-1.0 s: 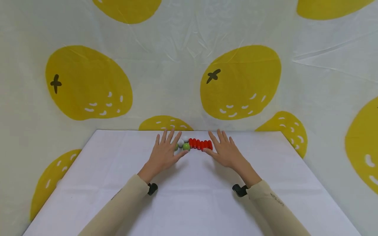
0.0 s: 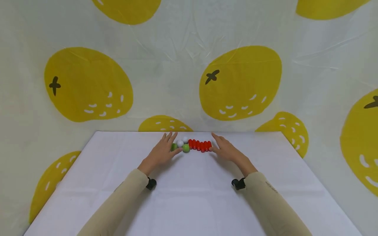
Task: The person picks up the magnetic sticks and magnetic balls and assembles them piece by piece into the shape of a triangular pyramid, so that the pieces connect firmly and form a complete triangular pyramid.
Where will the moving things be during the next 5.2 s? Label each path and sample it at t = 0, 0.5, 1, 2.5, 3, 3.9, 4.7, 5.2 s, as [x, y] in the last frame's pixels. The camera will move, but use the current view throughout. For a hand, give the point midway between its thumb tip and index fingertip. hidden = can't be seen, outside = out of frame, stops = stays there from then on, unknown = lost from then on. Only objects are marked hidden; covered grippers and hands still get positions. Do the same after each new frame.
green magnetic ball: [174, 147] [175, 147] [173, 147] [170, 151] [171, 155] [173, 168] [175, 177] [175, 178]
red magnetic stick: [210, 145] [210, 145] [211, 144] [213, 148] [211, 154] [201, 167] [195, 173] [191, 176]
left hand: [183, 142] [180, 145] [178, 147] [175, 152] [176, 155] [178, 168] [181, 178] [180, 179]
right hand: [215, 141] [213, 142] [215, 145] [217, 148] [216, 155] [205, 167] [198, 174] [194, 175]

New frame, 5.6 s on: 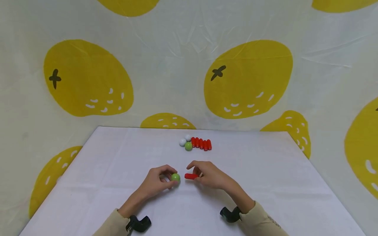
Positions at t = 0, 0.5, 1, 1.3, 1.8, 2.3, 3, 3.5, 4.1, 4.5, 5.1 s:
right hand: [194, 176] [192, 179] [192, 179] [192, 180] [191, 181] [192, 180] [195, 174] [198, 170] [200, 163] [202, 153] [195, 144]

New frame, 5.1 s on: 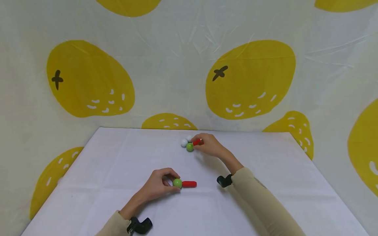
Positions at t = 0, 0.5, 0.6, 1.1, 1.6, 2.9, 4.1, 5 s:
green magnetic ball: [190, 147] [190, 148] [190, 149] [190, 151] [191, 153] [201, 166] [201, 182] [202, 183]
right hand: [197, 145] [194, 146] [194, 147] [193, 151] [193, 153] [204, 168] [203, 185] [205, 184]

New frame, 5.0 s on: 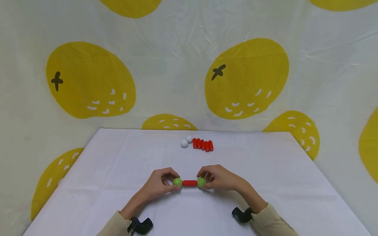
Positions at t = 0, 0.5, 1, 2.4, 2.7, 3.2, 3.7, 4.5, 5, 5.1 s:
right hand: [204, 185] [204, 184] [205, 181] [211, 156] [212, 147] [214, 140] [214, 143] stops

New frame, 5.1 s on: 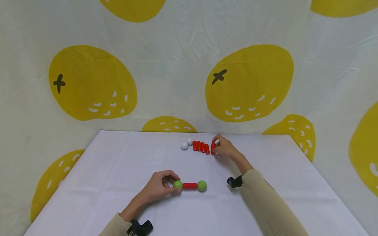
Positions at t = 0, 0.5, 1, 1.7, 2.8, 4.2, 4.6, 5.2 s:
red magnetic stick: [213, 148] [214, 149] [214, 149] [205, 156] [195, 172] [194, 174] stops
right hand: [217, 146] [218, 146] [217, 147] [208, 154] [197, 171] [197, 174] [197, 174] [198, 171]

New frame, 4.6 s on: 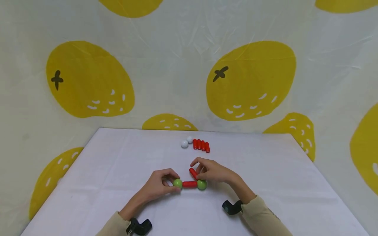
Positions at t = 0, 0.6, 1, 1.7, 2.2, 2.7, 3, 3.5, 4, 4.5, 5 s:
white magnetic ball: [184, 144] [184, 144] [184, 144] [185, 144] [183, 148] [184, 152] [184, 153] [187, 156] [187, 164] stops
right hand: [197, 173] [198, 170] [199, 157] [189, 145] [186, 148] [185, 153] [186, 154] [188, 157] [188, 167] [188, 170] [188, 170]

